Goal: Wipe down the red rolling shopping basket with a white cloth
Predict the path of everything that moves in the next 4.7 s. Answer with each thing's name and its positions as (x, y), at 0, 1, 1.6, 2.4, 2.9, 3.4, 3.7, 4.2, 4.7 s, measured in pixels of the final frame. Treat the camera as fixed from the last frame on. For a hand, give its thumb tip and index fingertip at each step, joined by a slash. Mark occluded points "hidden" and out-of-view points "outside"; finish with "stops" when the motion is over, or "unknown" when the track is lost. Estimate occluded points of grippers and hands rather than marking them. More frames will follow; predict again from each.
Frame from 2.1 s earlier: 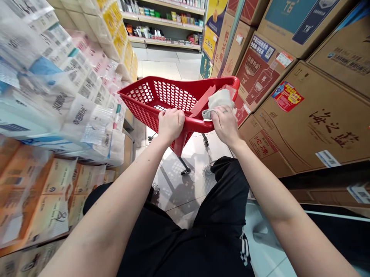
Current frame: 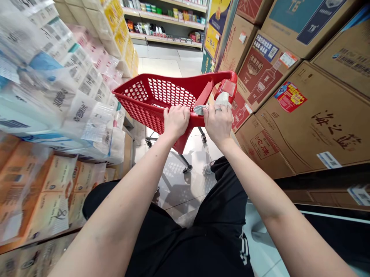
red rolling shopping basket: (172, 103) (180, 111) (178, 111) (177, 113) (175, 112) (176, 113) stops
white cloth: (219, 102) (232, 107) (229, 109) (226, 103) (211, 105) (209, 105) (208, 104) (219, 112) (227, 115)
left hand: (187, 109)/(189, 117) (212, 121)/(209, 120) (210, 125)/(201, 125) (209, 116)/(199, 128) (207, 114)/(203, 122) (206, 110)/(203, 122) (205, 113)/(203, 123) (201, 108)/(203, 119) (202, 109)/(203, 119)
right hand: (203, 110)/(203, 108) (225, 106)/(227, 110) (222, 108)/(225, 114) (219, 97)/(219, 96) (209, 106)/(214, 108) (213, 111)/(214, 103) (215, 109)/(215, 101) (227, 112)/(221, 108) (220, 133)/(217, 125)

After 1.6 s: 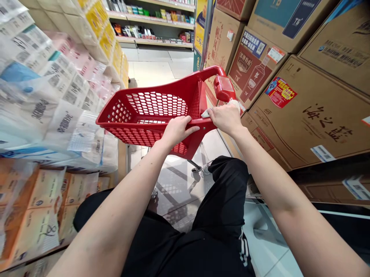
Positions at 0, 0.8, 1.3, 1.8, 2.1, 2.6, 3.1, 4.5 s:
white cloth: (217, 110) (214, 103) (200, 106) (198, 106) (197, 105) (207, 113) (215, 116) (215, 126)
left hand: (199, 128)/(190, 127) (198, 118)/(190, 131) (197, 115)/(194, 124) (195, 112)/(194, 124) (194, 115)/(194, 125) (190, 110)/(193, 121) stops
right hand: (209, 109)/(214, 115) (206, 98)/(206, 97) (198, 108)/(203, 109) (202, 112)/(203, 104) (204, 110)/(204, 102) (215, 113)/(208, 109) (208, 136)/(206, 127) (213, 119)/(215, 118)

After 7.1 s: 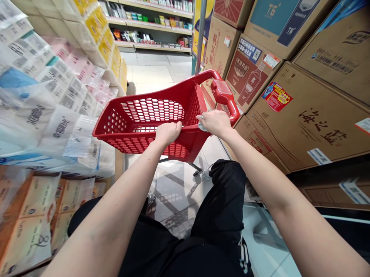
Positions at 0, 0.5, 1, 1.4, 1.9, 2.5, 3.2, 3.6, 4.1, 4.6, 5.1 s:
red rolling shopping basket: (163, 121) (164, 121) (163, 121) (162, 121) (162, 121) (162, 121) (163, 122) (163, 120) (164, 121) (164, 128) (160, 132)
white cloth: (202, 124) (203, 122) (199, 123) (198, 121) (197, 123) (197, 126) (198, 125) (198, 124) (199, 122) (208, 118) (208, 120)
left hand: (179, 124)/(177, 130) (179, 124)/(176, 131) (179, 124)/(177, 130) (179, 124)/(177, 130) (179, 124)/(177, 130) (180, 124)/(178, 131) (180, 124)/(178, 130) (181, 122)/(178, 130) (181, 122)/(179, 129) (195, 127)/(191, 133) (187, 139)/(184, 143)
right hand: (197, 117)/(205, 120) (197, 120)/(202, 120) (196, 115)/(203, 119) (198, 114)/(202, 116) (194, 119)/(199, 119) (198, 130)/(202, 124) (194, 124)/(201, 122) (196, 124)/(202, 121) (196, 118)/(202, 119) (206, 114)/(211, 115) (206, 117)/(210, 117)

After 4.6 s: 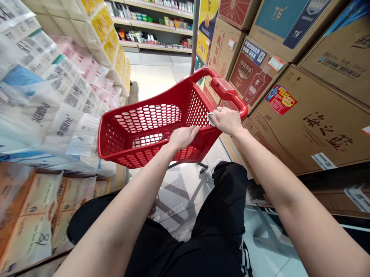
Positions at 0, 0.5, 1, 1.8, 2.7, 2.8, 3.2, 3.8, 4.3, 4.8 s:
white cloth: (212, 119) (213, 122) (225, 117) (213, 118) (212, 120) (211, 122) (215, 118) (215, 117) (216, 114) (211, 114)
left hand: (199, 128)/(195, 134) (191, 141)/(187, 143) stops
right hand: (210, 115)/(215, 117) (211, 119)/(214, 118) (223, 126)/(215, 118) (212, 130)/(204, 122) (211, 118)/(213, 118) (211, 121)/(212, 119) (211, 124)/(210, 121) (208, 123)/(210, 122) (207, 130)/(206, 123) (203, 122)/(206, 121)

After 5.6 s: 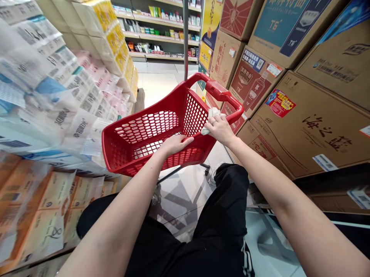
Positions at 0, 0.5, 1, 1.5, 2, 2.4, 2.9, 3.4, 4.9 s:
white cloth: (211, 119) (212, 119) (210, 119) (207, 120) (206, 121) (202, 123) (199, 131) stops
left hand: (193, 140)/(188, 144) (193, 139)/(188, 144) (188, 140)/(184, 146) (180, 138)/(177, 147) stops
right hand: (207, 128)/(208, 127) (209, 129)/(203, 127) (206, 133)/(202, 127) (199, 134)/(196, 129) (208, 130)/(201, 126) (202, 133)/(195, 128) (200, 136)/(197, 128) (199, 134)/(200, 128) (198, 128)/(202, 127)

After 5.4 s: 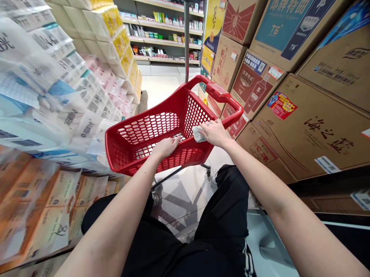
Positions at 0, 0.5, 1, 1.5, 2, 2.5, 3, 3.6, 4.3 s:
white cloth: (199, 134) (198, 133) (198, 135) (196, 137) (194, 135) (194, 137) stops
right hand: (199, 131)/(203, 130) (199, 130)/(203, 129) (198, 132)/(202, 130) (197, 135)/(200, 132) (195, 130)/(200, 131) (194, 132)/(199, 132) (194, 130)/(199, 131) (195, 139)/(195, 133) (192, 136)/(197, 135)

